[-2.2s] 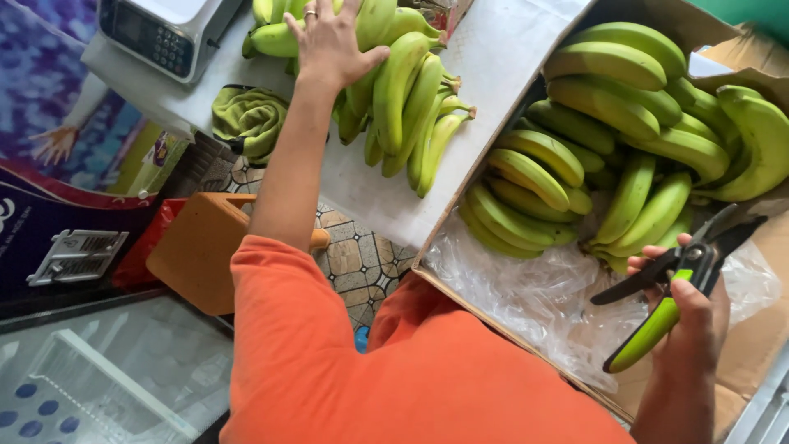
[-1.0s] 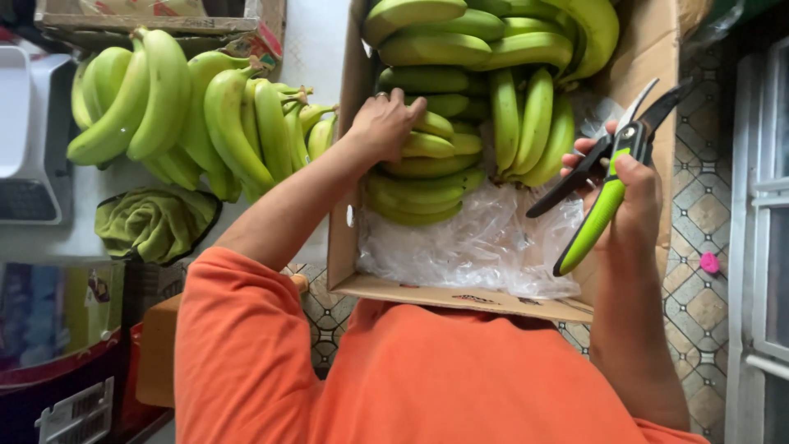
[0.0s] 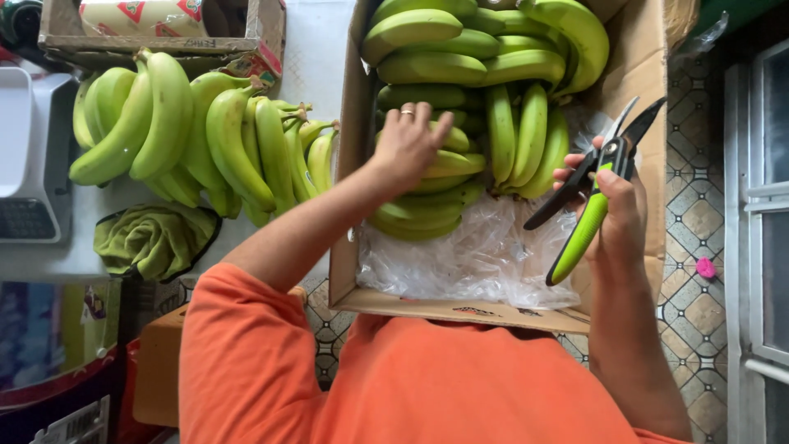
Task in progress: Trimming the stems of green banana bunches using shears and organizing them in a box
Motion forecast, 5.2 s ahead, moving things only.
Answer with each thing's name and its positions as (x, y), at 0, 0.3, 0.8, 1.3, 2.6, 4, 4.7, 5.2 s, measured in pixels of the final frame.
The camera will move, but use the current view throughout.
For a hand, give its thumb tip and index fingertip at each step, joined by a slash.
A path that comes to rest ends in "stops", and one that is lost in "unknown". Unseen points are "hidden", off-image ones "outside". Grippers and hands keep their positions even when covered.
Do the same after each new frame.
green and black pruning shears: (609, 160) (609, 158) (603, 158) (615, 161) (632, 163) (625, 163) (618, 159) (629, 158)
yellow-green banana pair: (439, 180) (439, 180) (439, 180) (439, 180) hidden (452, 173) (494, 146) (500, 159)
yellow-green banana pair with sticker: (446, 150) (446, 150) (446, 150) (446, 150) (446, 150) (488, 156) (491, 199) (496, 205)
left hand: (422, 148)/(446, 114) (437, 205)/(436, 204) (419, 207)/(419, 205) (415, 218)/(422, 212) (489, 163)/(509, 141) (510, 142)/(474, 150) (450, 127)/(450, 131) (501, 183)/(514, 159)
right hand: (603, 175)/(596, 146) (600, 174)/(597, 144) (596, 170)/(594, 141) (604, 172)/(604, 142) (620, 173)/(622, 144) (615, 169)/(617, 143) (606, 173)/(607, 143) (621, 168)/(620, 137)

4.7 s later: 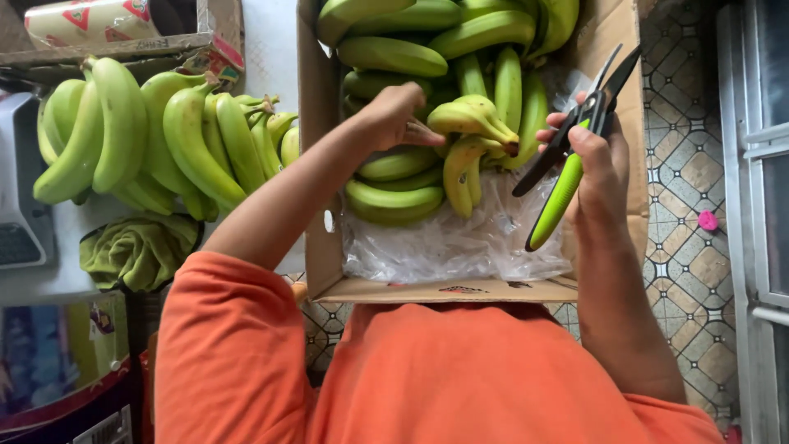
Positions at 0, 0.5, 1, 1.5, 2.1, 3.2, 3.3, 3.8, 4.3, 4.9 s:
green and black pruning shears: (589, 116) (600, 114) (504, 167) (493, 170) (496, 164) (495, 183) (493, 181) (489, 189) (484, 184) (465, 164)
yellow-green banana pair: (469, 117) (476, 130) (435, 150) (435, 133) (440, 131) (436, 95) (436, 92) (434, 90) (433, 91) (411, 146)
yellow-green banana pair with sticker: (464, 173) (469, 178) (516, 144) (500, 113) (495, 109) (446, 132) (446, 129) (458, 129) (469, 128) (468, 112)
left hand: (420, 102)/(422, 107) (477, 155)/(488, 128) (447, 133)/(448, 106) (444, 131)/(439, 112) (450, 136)/(448, 111) (428, 132)/(440, 124) (426, 134)/(436, 122) (433, 136)/(438, 131) (433, 133)/(433, 117) (415, 113)/(418, 89)
right hand: (577, 132)/(578, 100) (591, 124)/(591, 92) (533, 180)/(473, 154) (505, 187)/(461, 167) (520, 191)/(468, 164) (516, 202)/(469, 192) (512, 202)/(466, 192) (501, 211)/(472, 202) (492, 207)/(467, 196) (469, 187)/(439, 165)

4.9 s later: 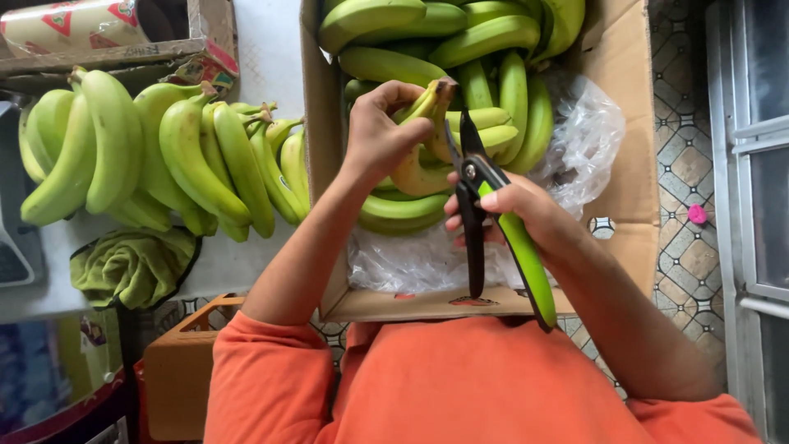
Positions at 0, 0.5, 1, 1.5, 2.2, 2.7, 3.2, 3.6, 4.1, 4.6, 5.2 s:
green and black pruning shears: (480, 180) (453, 148) (448, 138) (448, 137) (445, 145) (441, 136) (434, 137) (486, 128) (627, 92) (566, 155) (548, 124)
yellow-green banana pair: (419, 158) (406, 158) (406, 158) (408, 158) (400, 164) (401, 167) (397, 164) (389, 160) (436, 185) (454, 241) (469, 204)
yellow-green banana pair with sticker: (483, 128) (486, 124) (486, 123) (487, 123) (477, 124) (471, 115) (464, 110) (450, 150) stops
left hand: (426, 126)/(428, 102) (417, 115)/(411, 97) (419, 115)/(413, 96) (421, 114)/(415, 87) (413, 112)/(410, 89) (429, 118)/(422, 93) (416, 115)/(407, 88) (386, 107)/(379, 78) (423, 105)/(425, 82) (471, 158)/(487, 146) (457, 123)/(502, 122)
right hand: (486, 205)/(451, 180) (452, 159)/(428, 152) (446, 143)/(429, 143) (441, 142)/(434, 151) (447, 153)/(428, 163) (442, 143)/(423, 148) (432, 143)/(424, 160) (480, 156)/(461, 115) (688, 100)/(576, 76) (611, 179)/(520, 138) (574, 147)/(493, 115)

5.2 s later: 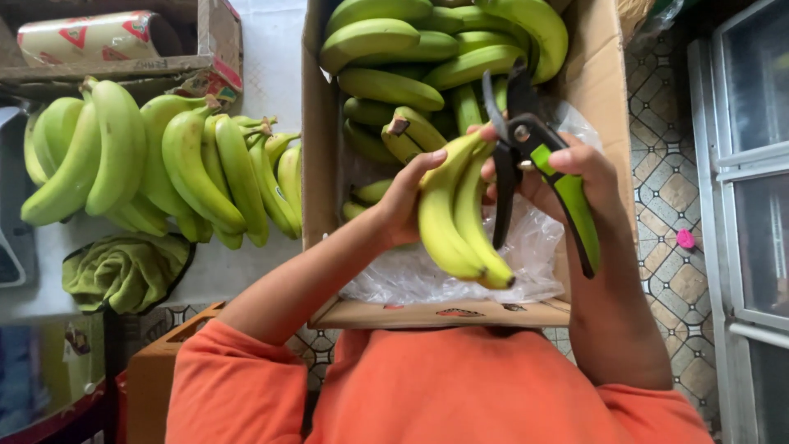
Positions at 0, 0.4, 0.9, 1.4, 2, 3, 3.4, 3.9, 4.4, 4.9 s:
green and black pruning shears: (530, 142) (545, 149) (510, 160) (502, 157) (501, 155) (517, 141) (526, 143) (527, 139) (518, 136) (519, 137)
yellow-green banana pair: (459, 216) (413, 167) (411, 163) (407, 173) (407, 172) (387, 162) (357, 152) (112, 175) (59, 131) (63, 122)
left hand: (448, 140)/(491, 141) (391, 125)/(446, 129) (396, 128)/(445, 130) (399, 127)/(442, 139) (399, 126)/(441, 138) (368, 117)/(418, 137) (332, 121)/(388, 113) (113, 135)/(88, 122) (68, 133)/(58, 142) (99, 145)/(39, 106)
right hand: (554, 163)/(481, 133) (549, 187)/(513, 132) (508, 192)/(485, 146) (500, 183)/(478, 142) (496, 182)/(478, 141) (519, 157)/(493, 134) (529, 157)/(507, 126) (528, 154)/(505, 124) (521, 151)/(500, 124) (522, 155)/(502, 125)

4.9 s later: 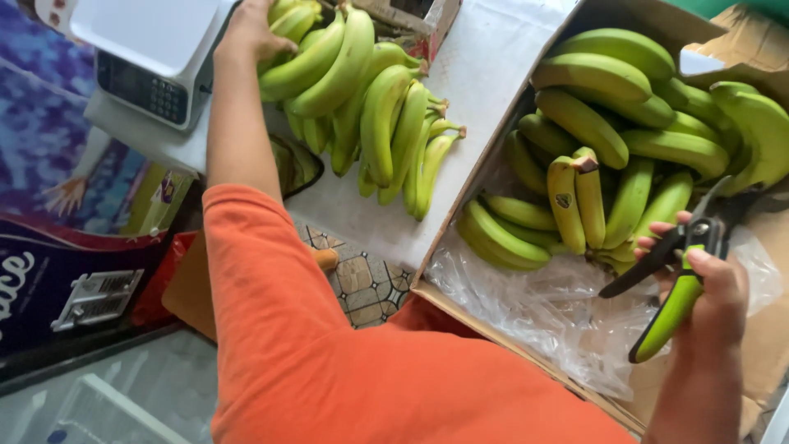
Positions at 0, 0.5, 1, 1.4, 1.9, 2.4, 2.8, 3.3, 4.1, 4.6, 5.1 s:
green and black pruning shears: (695, 242) (684, 239) (732, 246) (752, 249) (736, 242) (756, 240) (689, 238) (691, 239) (683, 234) (685, 234) (692, 236)
yellow-green banana pair: (291, 22) (288, 34) (275, 28) stops
yellow-green banana pair with sticker: (576, 201) (576, 201) (576, 201) (577, 193) (594, 197) (624, 185) (650, 152) (646, 146) (640, 158) (638, 170) (641, 171)
left hand: (298, 52)/outside (276, 20)/(276, 1) (477, 92)/(481, 75) (555, 186)/(547, 156) (583, 201)/(591, 158) (625, 189)/(607, 150) (627, 177)/(632, 112) (607, 174)/(636, 106) (608, 187)/(629, 123) (597, 200)/(633, 135) (598, 199)/(639, 138)
right hand: (694, 260)/(678, 222) (689, 255)/(666, 218) (774, 248)/(699, 217) outside/(715, 222) (781, 247)/(708, 214) (781, 256)/(724, 210) (692, 265)/(653, 218) (698, 272)/(659, 219) (678, 266)/(647, 226) (682, 260)/(660, 220) (689, 268)/(657, 223)

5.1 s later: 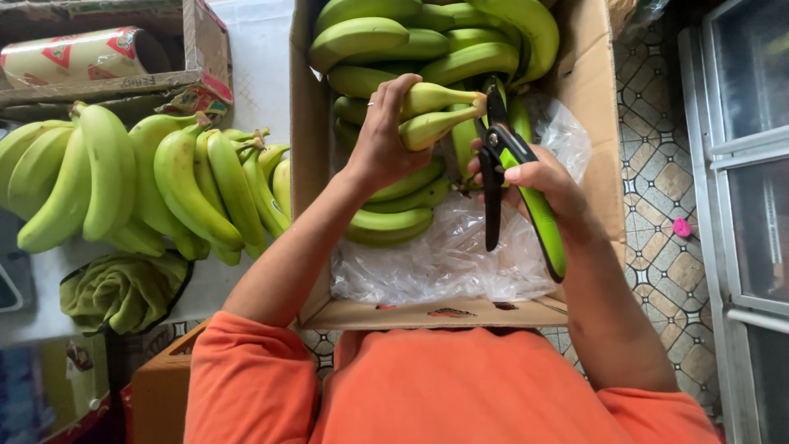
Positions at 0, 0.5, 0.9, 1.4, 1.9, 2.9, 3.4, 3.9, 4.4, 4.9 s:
green and black pruning shears: (501, 146) (493, 150) (500, 129) (509, 130) (493, 139) (485, 146) (494, 142) (510, 139) (615, 113) (621, 110)
yellow-green banana pair with sticker: (428, 113) (424, 112) (413, 103) (388, 123) (369, 100) hidden hidden (16, 162) stops
left hand: (428, 148)/(418, 81) (426, 141)/(413, 80) (420, 134)/(405, 66) (378, 84)/(430, 93) (344, 67)/(394, 53) unknown
right hand: (509, 177)/(475, 146) (496, 181)/(472, 158) (499, 157)/(479, 135) (521, 144)/(481, 129) (508, 142)/(465, 135) (503, 146)/(462, 146) (512, 143)/(469, 142) (529, 135)/(486, 136) (628, 116)/(591, 102) (625, 117)/(602, 100)

